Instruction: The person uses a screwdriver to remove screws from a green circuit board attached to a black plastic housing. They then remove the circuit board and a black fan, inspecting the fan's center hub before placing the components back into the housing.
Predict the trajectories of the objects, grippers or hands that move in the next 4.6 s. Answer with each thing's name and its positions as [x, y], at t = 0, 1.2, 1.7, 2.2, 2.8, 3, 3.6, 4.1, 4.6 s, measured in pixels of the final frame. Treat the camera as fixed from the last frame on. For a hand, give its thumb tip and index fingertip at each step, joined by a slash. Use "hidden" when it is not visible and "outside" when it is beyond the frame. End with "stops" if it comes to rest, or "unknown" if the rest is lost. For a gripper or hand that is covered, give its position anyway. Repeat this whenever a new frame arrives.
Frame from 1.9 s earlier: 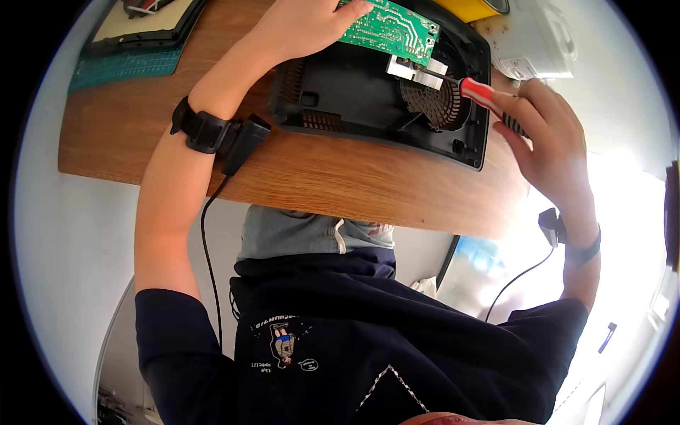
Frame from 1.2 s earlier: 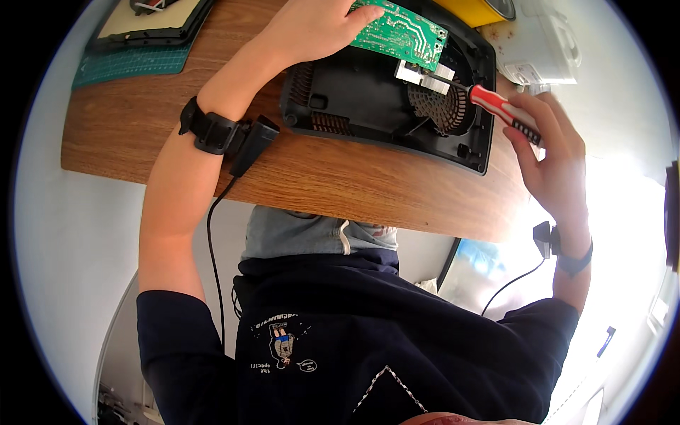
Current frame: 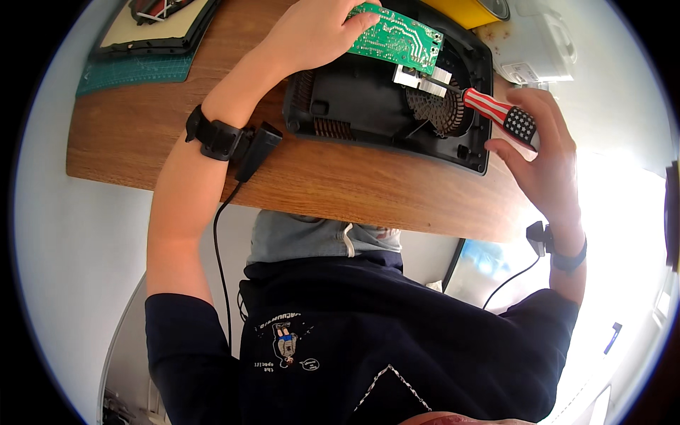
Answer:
screwdriver with stars-and-stripes handle: [482, 103] [483, 102] [482, 101] [481, 101] [482, 102] [483, 103] [468, 114] [502, 114] [465, 120]
green circuit board with heat sink: [393, 37] [392, 36] [391, 38] [390, 36] [391, 38] [391, 37] [390, 37] [390, 39] [380, 41]
left hand: [375, 18]/[370, 12] [375, 16]/[370, 9] [375, 18]/[371, 9] [374, 17]/[371, 10] [374, 15]/[372, 7] [376, 16]/[372, 9] [373, 17]/[370, 8] [370, 19]/[369, 11] [358, 19]/[355, 11]
right hand: [500, 128]/[510, 94] [506, 134]/[502, 91] [499, 136]/[503, 95] [510, 129]/[507, 86] [501, 134]/[506, 83] [505, 132]/[510, 85] [495, 135]/[498, 111] [514, 137]/[517, 133] [466, 144]/[485, 131]

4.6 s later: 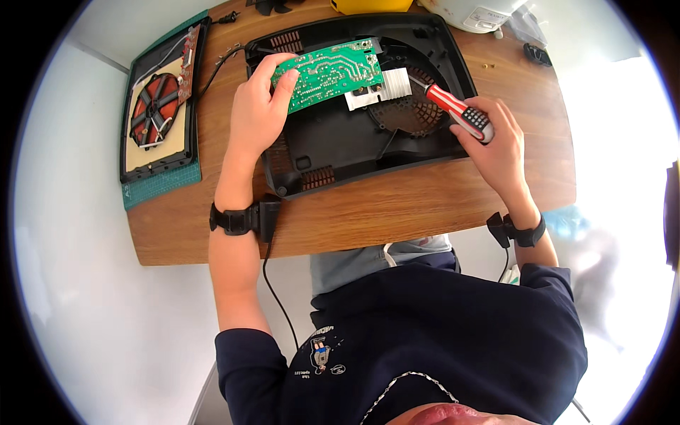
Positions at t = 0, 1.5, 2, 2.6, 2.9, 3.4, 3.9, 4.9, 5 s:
screwdriver with stars-and-stripes handle: [446, 102] [432, 58] [429, 57] [430, 56] [429, 63] stops
green circuit board with heat sink: [327, 74] [339, 65] stops
left hand: [295, 71]/[294, 62] [292, 69]/[292, 59] [292, 69]/[292, 50] [293, 69]/[298, 49] stops
right hand: [460, 125]/[471, 102] [437, 56]/[467, 12] [437, 56]/[466, 8] [436, 52]/[470, 5] [425, 81]/[453, 19] [449, 70]/[456, 28] [424, 58]/[436, 25] [449, 63]/[450, 33] [452, 66]/[449, 37]

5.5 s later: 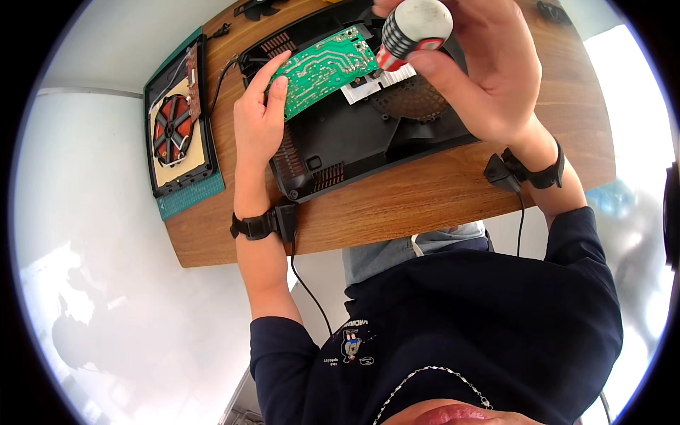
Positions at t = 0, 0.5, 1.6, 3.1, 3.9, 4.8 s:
screwdriver with stars-and-stripes handle: [397, 49] [398, 46] [451, 5] outside [381, 28] [371, 33]
green circuit board with heat sink: [322, 69] [321, 71] [334, 59] [320, 54] [300, 66] [298, 70]
left hand: [284, 78]/[286, 56] [285, 77]/[286, 57] [297, 69]/[282, 51] [237, 120]/[234, 115] [278, 91]/[256, 51] [313, 108]/[280, 51]
right hand: [408, 71]/outside [440, 46]/outside unknown

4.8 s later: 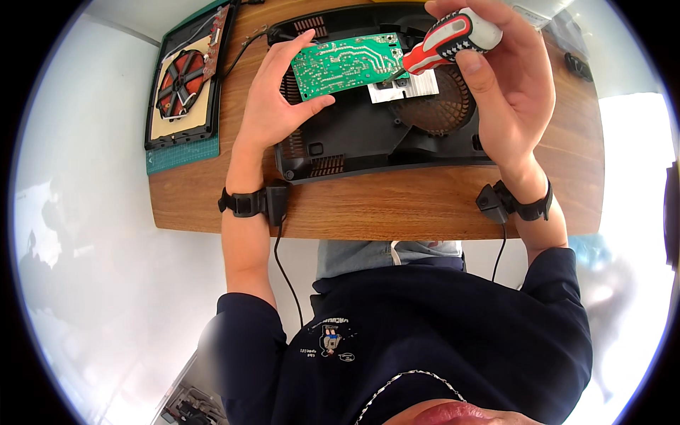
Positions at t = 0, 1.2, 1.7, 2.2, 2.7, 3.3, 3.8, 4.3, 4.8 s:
screwdriver with stars-and-stripes handle: [427, 53] [397, 74] [403, 69] [400, 70] [406, 70] [412, 68] [413, 69] [407, 70] [423, 72]
green circuit board with heat sink: [346, 65] [325, 79] [322, 81] [318, 86] [312, 87] [315, 90] [320, 88] [321, 83] [329, 84]
right hand: [468, 56]/[479, 5] [444, 89]/[444, 19] [435, 78]/[458, 2] [437, 69]/[457, 4] [445, 65]/outside [455, 55]/outside [447, 62]/outside [436, 65]/outside [466, 70]/outside

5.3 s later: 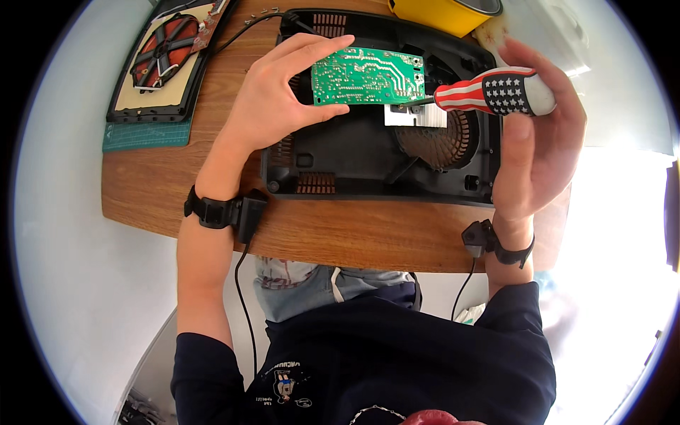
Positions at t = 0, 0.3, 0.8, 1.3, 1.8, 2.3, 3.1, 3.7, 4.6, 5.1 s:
screwdriver with stars-and-stripes handle: [465, 95] [461, 98] [464, 96] [464, 99] [465, 97] [465, 103] [475, 114] [479, 114] [506, 121] hidden
right hand: [502, 108]/[541, 59] [507, 105]/[540, 59] [504, 110]/[551, 61] [502, 104]/[551, 53] [492, 99]/[551, 50] [500, 106]/[544, 48] [506, 116]/[543, 47] [521, 130]/[537, 59] [514, 82]/[515, 71] [419, 114]/[422, 110]

